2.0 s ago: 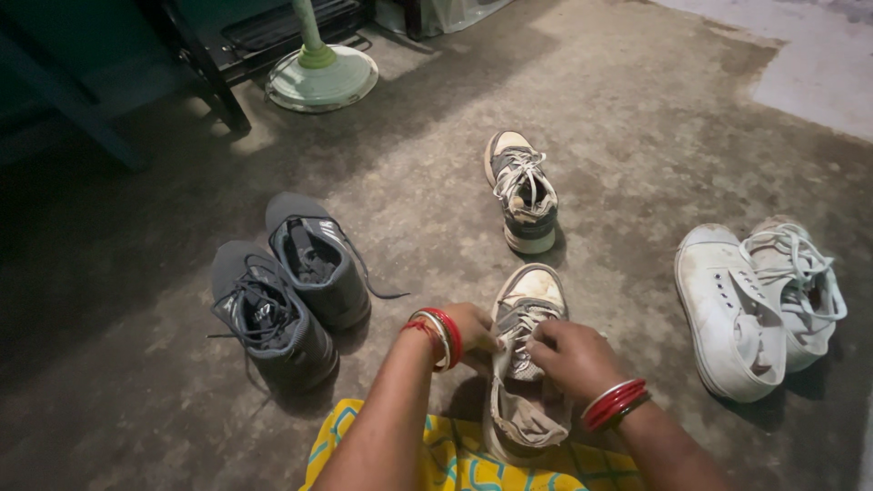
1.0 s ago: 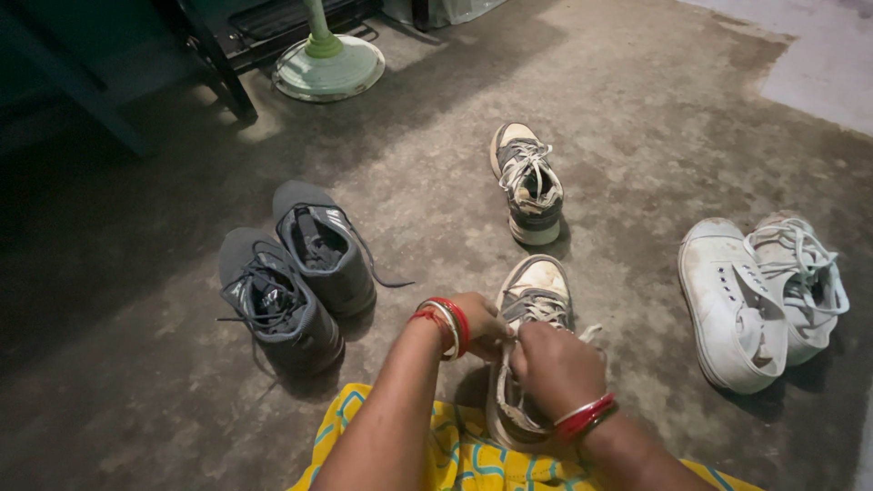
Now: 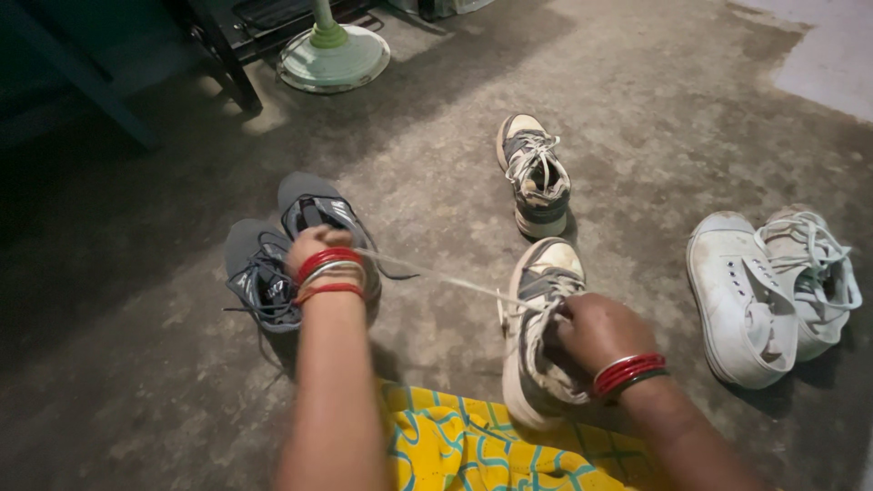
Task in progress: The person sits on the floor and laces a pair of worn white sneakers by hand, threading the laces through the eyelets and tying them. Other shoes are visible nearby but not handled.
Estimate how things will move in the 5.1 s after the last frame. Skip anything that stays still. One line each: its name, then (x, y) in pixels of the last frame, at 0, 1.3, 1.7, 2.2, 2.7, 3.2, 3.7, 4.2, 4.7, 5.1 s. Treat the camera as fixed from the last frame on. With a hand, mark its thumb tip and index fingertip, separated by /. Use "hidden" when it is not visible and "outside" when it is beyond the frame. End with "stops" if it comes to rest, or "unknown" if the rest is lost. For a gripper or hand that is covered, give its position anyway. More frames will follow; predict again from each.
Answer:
off-white shoelace: (505, 296) (538, 313) (522, 304) (540, 303) (536, 281) (551, 287) (546, 283) (548, 282) (549, 280) (541, 284)
left hand: (323, 229)/(334, 224) (509, 308)/(500, 309) (454, 291)/(446, 291) (499, 337)/(497, 330) (521, 249)/(533, 254) (580, 315)/(568, 315) (568, 298)/(567, 293) (581, 311)/(569, 306) (584, 312)/(572, 309) (583, 320)/(572, 315)
right hand: (563, 328)/(568, 320) (568, 367)/(580, 367) (586, 339)/(596, 356) (593, 338)/(604, 354) (579, 333)/(599, 333) (600, 316)/(596, 322) (599, 315)/(592, 320) (596, 317)/(591, 323) stops

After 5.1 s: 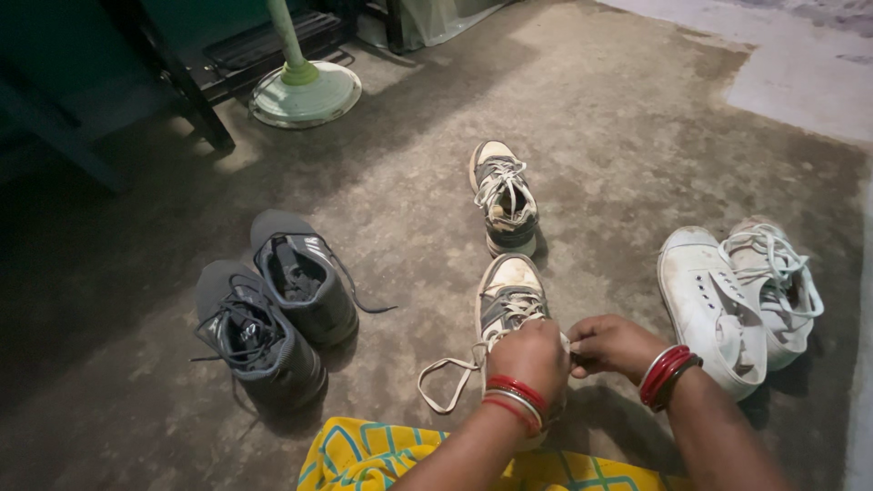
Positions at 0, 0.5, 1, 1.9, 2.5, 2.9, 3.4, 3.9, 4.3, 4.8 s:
worn white and grey sneaker: (521, 349) (521, 347) (517, 352) (519, 348) (547, 354) (551, 352) (546, 358) (542, 356) (536, 362) (534, 362)
off-white shoelace: (517, 314) (515, 315) (512, 319) (518, 314) (585, 322) (553, 325) (545, 329) (549, 334) (563, 312) (532, 306)
left hand: (561, 348)/(550, 343) (560, 348)/(552, 343) (545, 344)/(543, 340) (558, 343)/(547, 339) (564, 370)/(535, 322) (551, 370)/(532, 362) (466, 302)/(474, 315) (501, 291)/(515, 298) (566, 308)/(564, 294) (512, 239)/(543, 237)
right hand: (576, 346)/(565, 350) (575, 349)/(565, 352) (566, 345)/(564, 347) (572, 342)/(567, 340) (676, 300)/(668, 310) (632, 284)/(621, 296) (623, 292)/(623, 306) (626, 294)/(621, 307) (606, 280)/(584, 286) (570, 292)/(550, 295)

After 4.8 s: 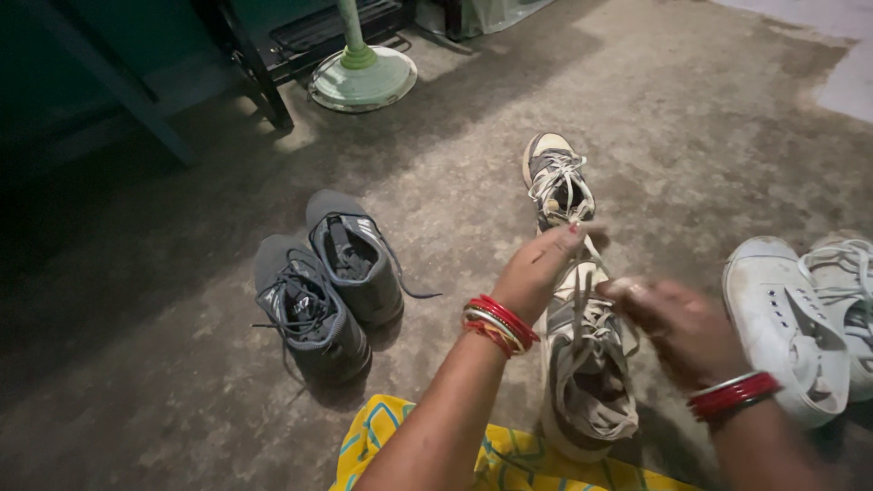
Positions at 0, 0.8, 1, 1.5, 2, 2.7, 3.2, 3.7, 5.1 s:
worn white and grey sneaker: (588, 360) (598, 360) (598, 359) (590, 359) (596, 357) (578, 354) (575, 355) (569, 351) (579, 360)
off-white shoelace: (591, 303) (621, 308) (608, 305) (610, 323) (614, 333) (606, 343) (601, 329) (590, 328) (610, 299)
left hand: (577, 231)/(608, 233) (601, 306)/(607, 324) (600, 310)/(611, 319) (618, 318)/(623, 330) (615, 321)/(613, 332) (611, 324)/(597, 318) (585, 318)/(574, 319) (559, 314)/(544, 313) (620, 317)/(613, 328)
right hand: (633, 293)/(609, 293) (678, 283)/(669, 287) (664, 280)/(645, 287) (626, 304)/(605, 297) (646, 304)/(637, 323) (632, 314)/(617, 324) (661, 284)/(646, 295) (700, 272)/(695, 300) (646, 282)/(633, 275)

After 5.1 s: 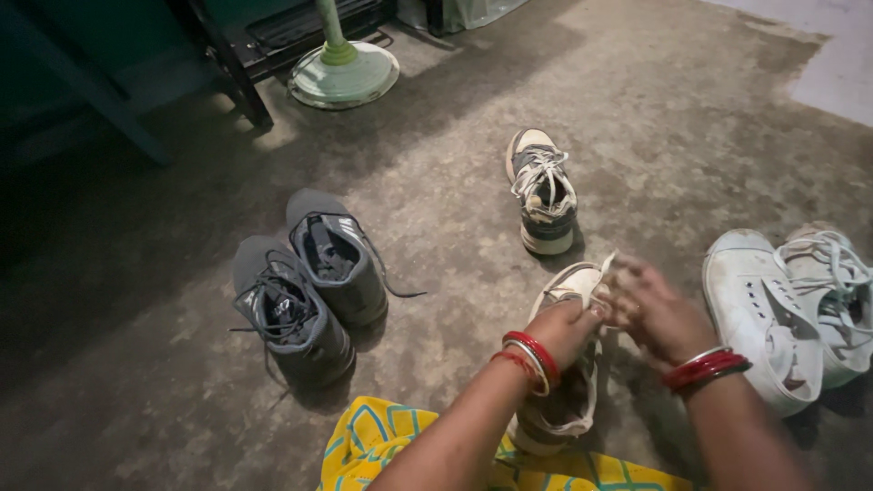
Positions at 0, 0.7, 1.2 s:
off-white shoelace: (592, 296) (573, 313) (599, 326)
left hand: (602, 313)/(596, 324) (581, 325)/(595, 313) (584, 318)/(595, 305)
right hand: (627, 278)/(614, 271) (590, 326)/(591, 339) (600, 316)/(586, 311)

